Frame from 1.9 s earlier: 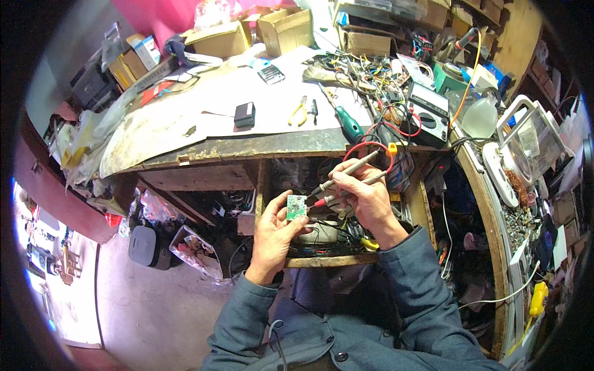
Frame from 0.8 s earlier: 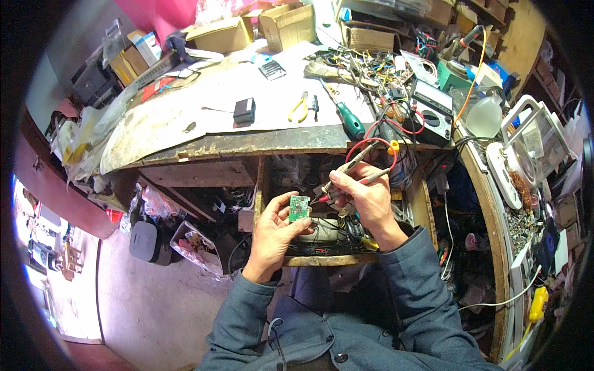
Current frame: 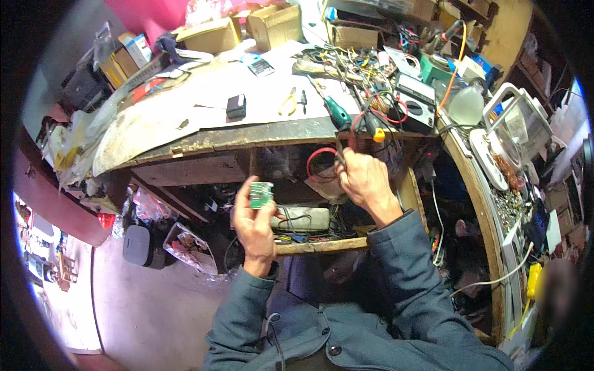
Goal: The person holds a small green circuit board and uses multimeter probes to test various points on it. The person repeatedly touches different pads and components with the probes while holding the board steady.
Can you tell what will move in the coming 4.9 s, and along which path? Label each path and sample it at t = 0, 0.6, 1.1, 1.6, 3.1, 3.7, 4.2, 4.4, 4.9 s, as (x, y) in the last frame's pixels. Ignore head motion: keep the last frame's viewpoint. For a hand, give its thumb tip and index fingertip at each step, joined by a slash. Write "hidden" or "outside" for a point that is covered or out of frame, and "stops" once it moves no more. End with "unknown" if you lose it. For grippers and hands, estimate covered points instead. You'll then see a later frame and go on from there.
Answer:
small green circuit board: (261, 194) (238, 196) (236, 197) (236, 197) (242, 195) (256, 193) (273, 191) (279, 189) (263, 201)
pair of multimeter probes: (342, 156) (336, 178) (336, 178) (336, 178) (336, 178) hidden hidden hidden hidden
left hand: (269, 202)/(254, 177) (251, 200)/(226, 184) (247, 202)/(225, 185) (247, 203)/(224, 185) (251, 202)/(232, 181) (265, 202)/(249, 177) (283, 194)/(266, 172) (290, 195)/(275, 172) (279, 205)/(266, 186)
right hand: (342, 164)/(347, 163) (357, 176)/(370, 165) (361, 226)/(359, 224) (361, 237)/(358, 237) (333, 238)/(334, 236) (338, 223)/(336, 218) (303, 185)/(307, 176) (305, 180)/(305, 174) (296, 185)/(296, 182)

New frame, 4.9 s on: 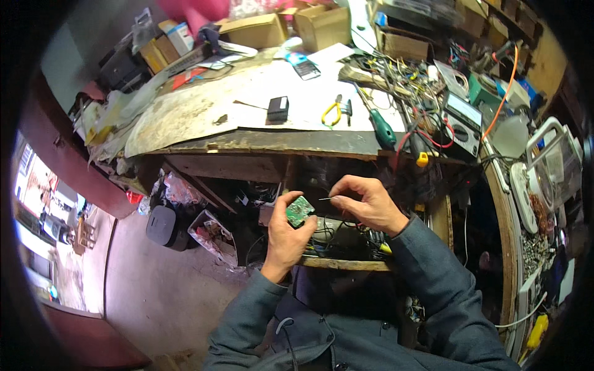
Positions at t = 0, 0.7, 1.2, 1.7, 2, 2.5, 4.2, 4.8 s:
thin metal pick: (326, 198) (321, 213) (316, 215) stops
left hand: (314, 217)/(303, 196) (318, 220)/(309, 203) (316, 220)/(308, 204) (318, 221)/(310, 207) (318, 220)/(310, 206) (318, 221)/(311, 207) stops
right hand: (334, 200)/(335, 197) (327, 215)/(326, 210) (326, 217)/(327, 212) stops

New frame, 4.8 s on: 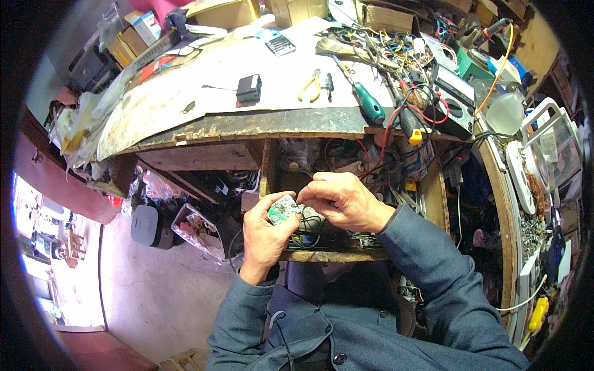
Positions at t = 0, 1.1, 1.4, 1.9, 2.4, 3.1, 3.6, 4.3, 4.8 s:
thin metal pick: (296, 205) (296, 203) (297, 205) (297, 203) (297, 196) (300, 197) (301, 197) (300, 202) (303, 190)
left hand: (298, 215)/(293, 196) (297, 213)/(293, 197) (297, 215)/(292, 197) (294, 209)/(282, 186) (281, 200)/(283, 184) (284, 202)/(285, 186) (284, 204)/(286, 185) (283, 206)/(290, 192) (278, 203)/(286, 191)
right hand: (311, 206)/(305, 200) (308, 205)/(305, 199) (310, 206)/(305, 200) (305, 207)/(305, 197) (305, 201)/(309, 192) (307, 205)/(313, 200) (310, 200)/(310, 193) (310, 202)/(309, 198) (312, 193)/(310, 189)

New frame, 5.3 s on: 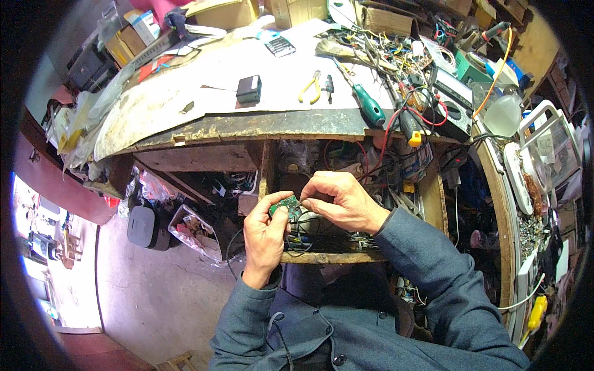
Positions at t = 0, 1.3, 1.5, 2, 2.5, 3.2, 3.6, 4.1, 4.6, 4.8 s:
thin metal pick: (300, 205) (300, 202) (301, 199) (300, 205) (301, 204) (302, 193) (300, 202) (300, 197) (302, 202) (301, 202)

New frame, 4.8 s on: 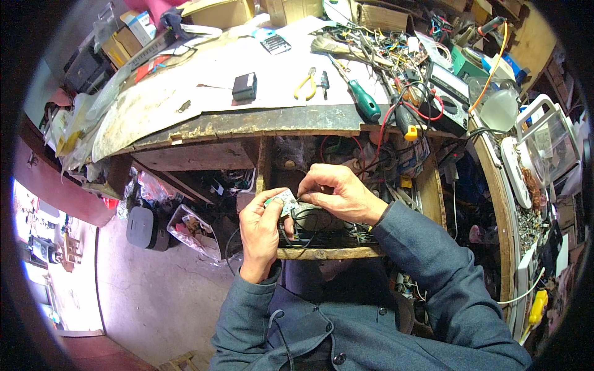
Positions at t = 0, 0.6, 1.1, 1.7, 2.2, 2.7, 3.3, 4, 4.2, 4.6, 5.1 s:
left hand: (279, 198)/(289, 191) (279, 198)/(289, 192) (279, 200)/(287, 192) (278, 199)/(286, 191) (277, 198)/(284, 190) (276, 198)/(282, 188) (281, 201)/(277, 179) stops

